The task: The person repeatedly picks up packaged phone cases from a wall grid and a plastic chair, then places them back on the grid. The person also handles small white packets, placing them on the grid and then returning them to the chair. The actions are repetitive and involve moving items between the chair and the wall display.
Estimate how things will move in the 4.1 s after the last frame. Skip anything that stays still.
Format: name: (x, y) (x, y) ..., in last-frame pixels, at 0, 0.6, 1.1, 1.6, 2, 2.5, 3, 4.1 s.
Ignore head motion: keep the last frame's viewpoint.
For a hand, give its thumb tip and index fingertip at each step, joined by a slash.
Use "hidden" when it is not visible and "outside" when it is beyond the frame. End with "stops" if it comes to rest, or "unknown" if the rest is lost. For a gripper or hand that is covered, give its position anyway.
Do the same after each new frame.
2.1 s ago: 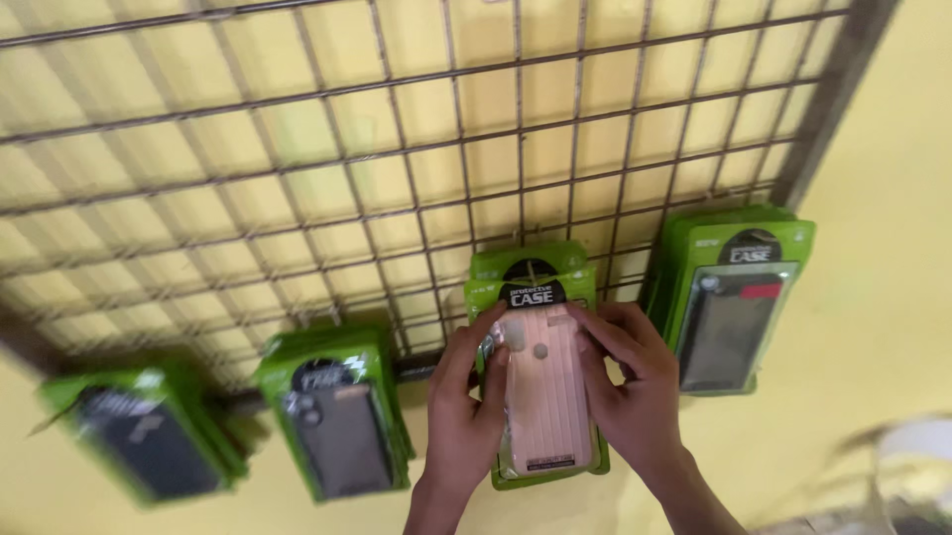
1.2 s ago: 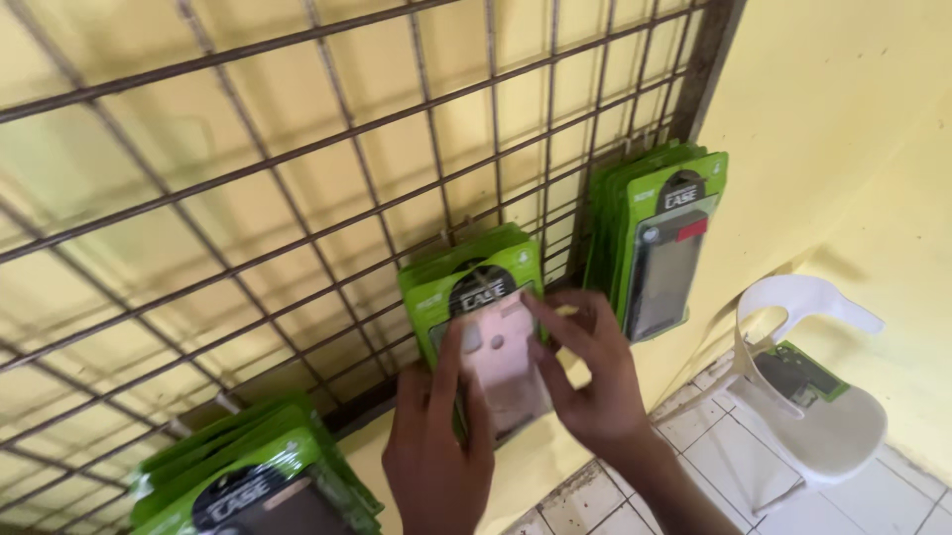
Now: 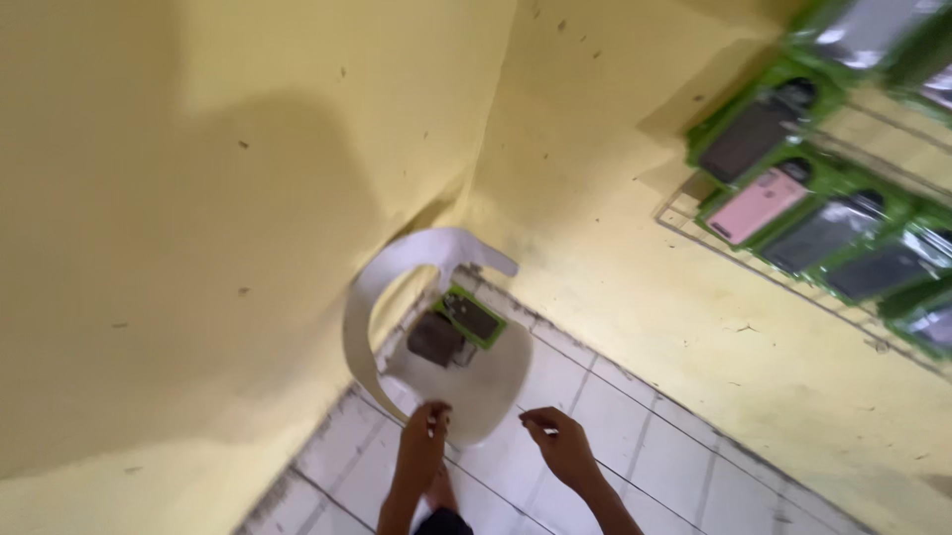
black phone case in clear wrapper: (464, 354) (464, 354) (402, 354) (496, 398) (505, 414) (444, 388) (429, 377) (459, 426)
dark brown cleaning cloth: (434, 337) (387, 297) (453, 315) (451, 276) (505, 327) (557, 347) (522, 385) (478, 354)
left hand: (445, 412)/(449, 405) (417, 365)/(406, 362) (414, 349)/(387, 356) (481, 359)/(454, 347) (513, 396)/(480, 356) (420, 404)/(443, 357) (442, 394)/(407, 379) (441, 422)/(438, 416)
right hand: (529, 413)/(525, 407) (399, 308)/(405, 293) (479, 323)/(473, 325) (477, 348)/(451, 318) (529, 363)/(485, 359) (574, 361)/(543, 342) (511, 356)/(487, 367) (479, 346)/(475, 338)

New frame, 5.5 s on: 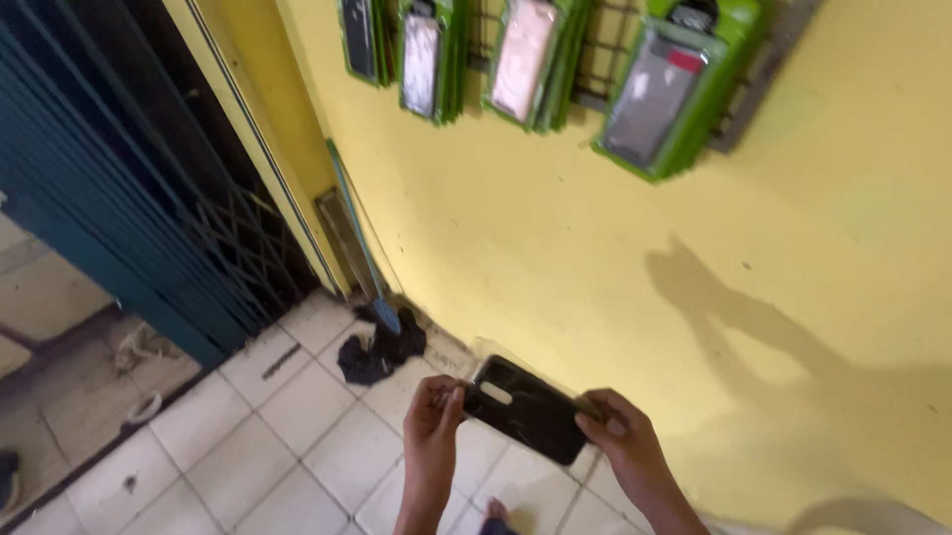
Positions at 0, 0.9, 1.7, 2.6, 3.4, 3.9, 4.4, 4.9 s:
black phone case in clear wrapper: (527, 409) (588, 95) (628, 102) stops
left hand: (460, 389)/(463, 388) (561, 21)/outside (619, 278)/(627, 265) outside outside outside outside outside
right hand: (580, 420)/(578, 409) (583, 108)/(615, 54) (641, 320)/(681, 300) outside outside outside outside outside

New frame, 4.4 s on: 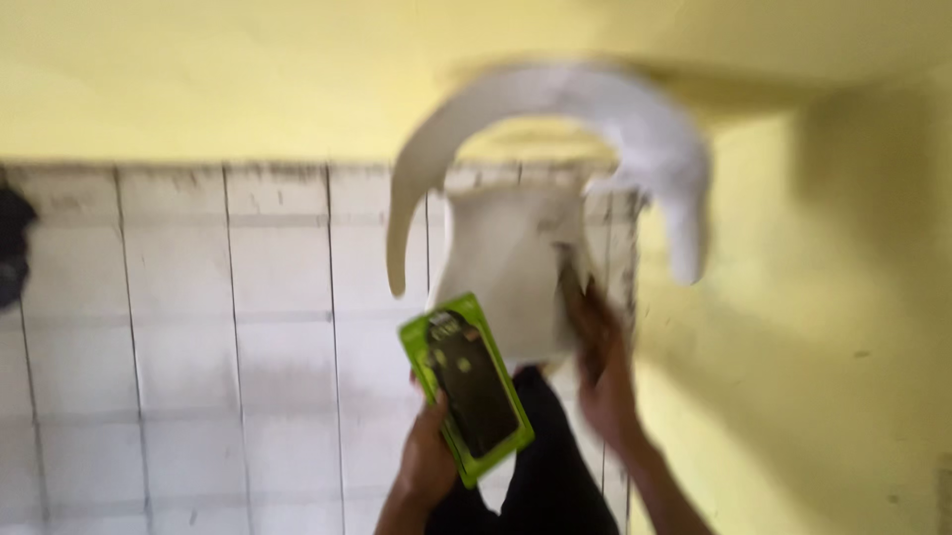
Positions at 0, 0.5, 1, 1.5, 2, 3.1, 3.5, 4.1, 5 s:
black phone case in green package: (466, 388) (351, 450) outside outside outside outside outside outside hidden
dark brown cleaning cloth: (573, 305) (548, 526) outside outside outside (436, 512) stops
left hand: (445, 396)/(468, 382) (254, 503)/(328, 448) outside outside outside outside outside outside unknown
right hand: (582, 348)/(577, 303) outside/(535, 485) outside unknown

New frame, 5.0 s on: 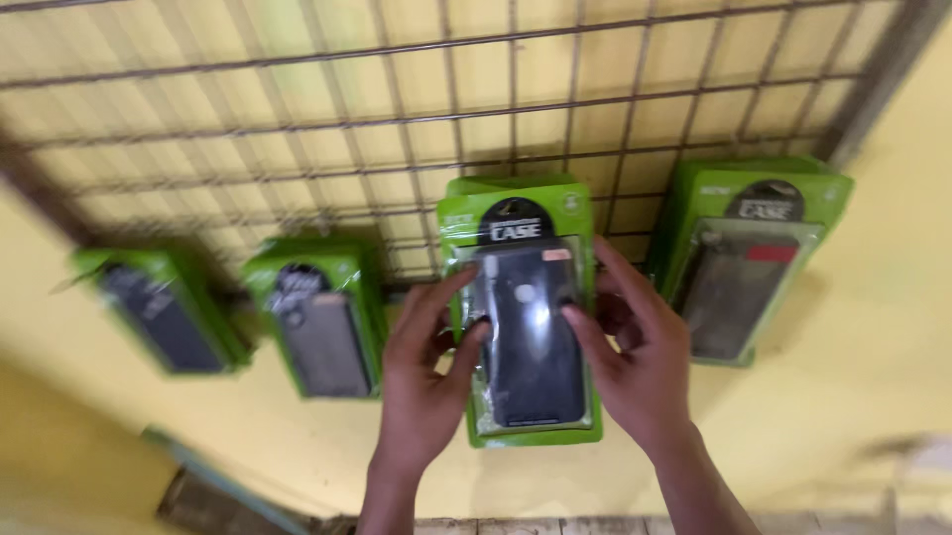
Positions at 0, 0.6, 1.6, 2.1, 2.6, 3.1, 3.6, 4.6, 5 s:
black phone case in green package: (525, 315) (691, 277) hidden hidden hidden hidden hidden hidden hidden
left hand: (487, 330)/(476, 268) (633, 384)/(628, 362) outside unknown
right hand: (572, 315)/(602, 244) (775, 422)/(845, 371) outside unknown

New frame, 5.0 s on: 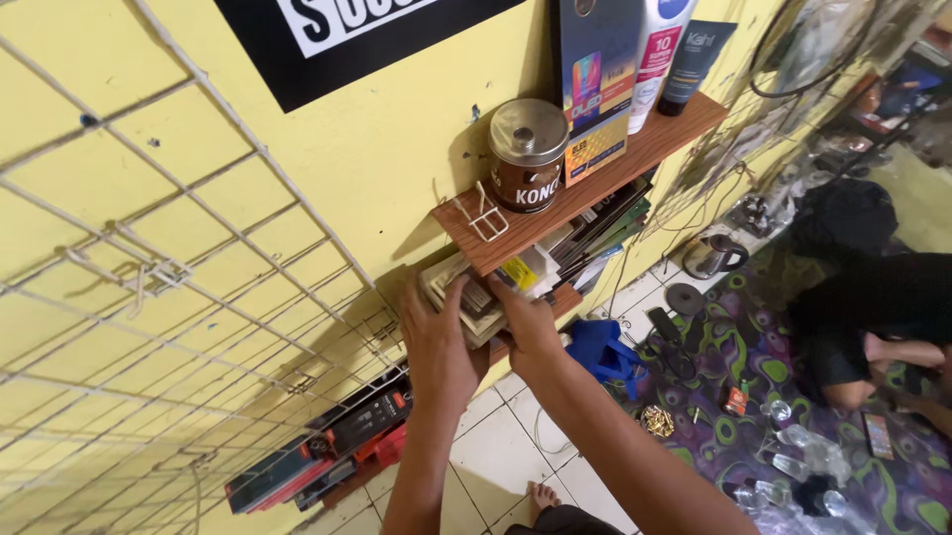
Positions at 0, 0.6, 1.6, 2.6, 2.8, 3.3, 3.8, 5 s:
stack of small white packets: (479, 297) (484, 325) (503, 366) (513, 376) (517, 365) (469, 232) (371, 287) outside
battery packet with yellow caution label: (500, 282) (503, 311) (513, 356) (526, 369) (532, 356) (473, 235) (369, 289) outside
left hand: (494, 345)/(459, 270) (477, 357)/(442, 298) (489, 401)/(439, 347) (486, 458)/(440, 380) (461, 470)/(428, 398) (450, 277)/(463, 245) (397, 305)/(396, 290) outside
right hand: (494, 278)/(491, 286) (484, 305)/(493, 300) (494, 352)/(502, 345) (497, 370)/(502, 355) (519, 363)/(510, 352) (479, 269)/(502, 189) (403, 295)/(376, 229) outside

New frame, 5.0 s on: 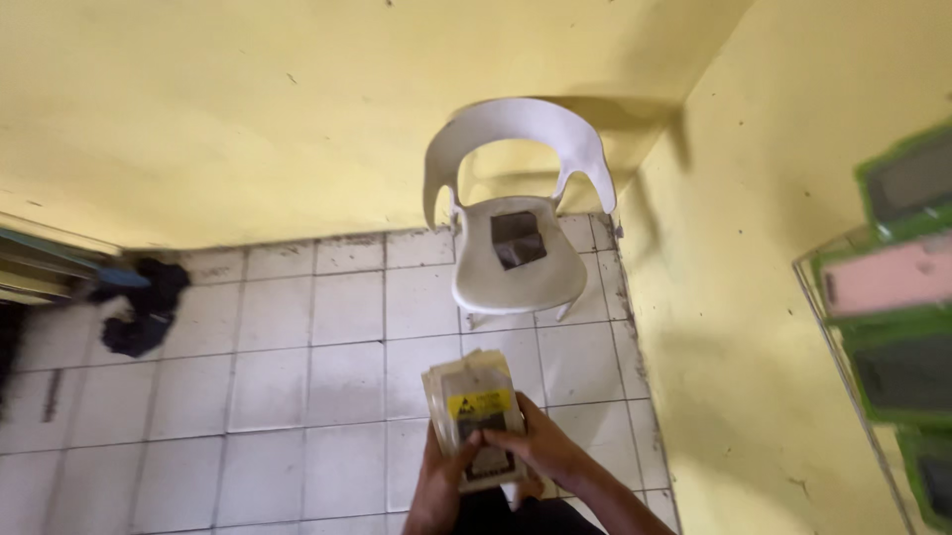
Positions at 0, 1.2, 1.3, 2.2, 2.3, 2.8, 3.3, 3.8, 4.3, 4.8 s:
dark brown cleaning cloth: (518, 239) (516, 208) (516, 209) (523, 191) (520, 177) (488, 183) (459, 199) (530, 227) (590, 182) (408, 240)
stack of small white packets: (473, 419) (471, 231) (471, 226) (494, 285) stops
battery packet with yellow caution label: (480, 424) (475, 235) (477, 231) (470, 235) (470, 231) (484, 252) (441, 233) (496, 235) (435, 241) (410, 248)
left hand: (475, 433)/(459, 399) (475, 243)/(446, 231) (476, 241)/(446, 223) (467, 231)/(461, 221) (469, 233)/(463, 219) (487, 270)/(492, 248) (430, 229)/(455, 199) (484, 229)/(453, 195) (404, 227)/(437, 201) (381, 259)/(418, 230)
right hand: (483, 428)/(488, 395) (525, 242)/(527, 238) (526, 242)/(528, 238) (539, 217)/(540, 211) (537, 213)/(540, 202) (499, 215)/(498, 208) (461, 283)/(447, 228) (523, 252)/(527, 245) (586, 221)/(584, 193) (426, 315)/(410, 271)

